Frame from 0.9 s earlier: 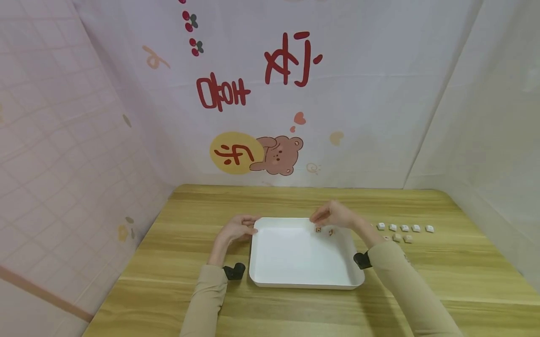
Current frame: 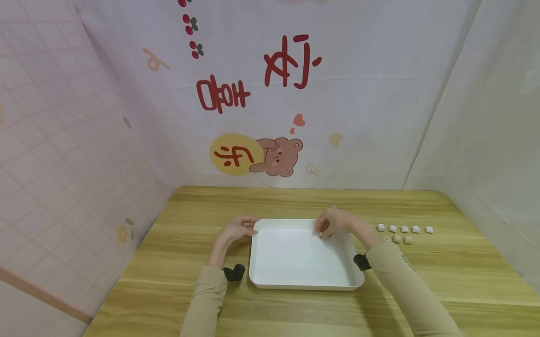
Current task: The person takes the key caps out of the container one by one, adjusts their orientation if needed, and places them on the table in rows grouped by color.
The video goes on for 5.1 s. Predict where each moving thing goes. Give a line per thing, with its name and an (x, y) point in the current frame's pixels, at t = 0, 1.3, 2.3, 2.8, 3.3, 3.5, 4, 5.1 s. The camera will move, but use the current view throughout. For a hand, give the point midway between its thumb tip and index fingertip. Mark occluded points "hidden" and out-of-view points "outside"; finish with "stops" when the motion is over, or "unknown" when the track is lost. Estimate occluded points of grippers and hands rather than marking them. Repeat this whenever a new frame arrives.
peach key cap: (320, 234) (331, 215) (389, 213) (409, 223) (424, 239) (422, 241) stops
right hand: (320, 237) (330, 217) (388, 215) (410, 224) (425, 240) (423, 241) (421, 240) (337, 219)

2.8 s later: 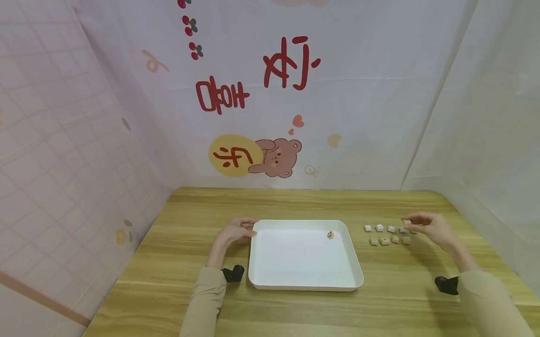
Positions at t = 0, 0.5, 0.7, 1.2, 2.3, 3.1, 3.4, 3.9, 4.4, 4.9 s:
peach key cap: (408, 223) (423, 239) (420, 241) stops
peach key cap: (330, 234) (330, 234) (330, 234) (330, 234) (330, 234) (330, 234) (329, 234) (334, 222) (358, 211) (390, 212)
right hand: (408, 224) (423, 240) (421, 241) (419, 240) (336, 220) (330, 236) (330, 235) (335, 223) (359, 213) (392, 214)

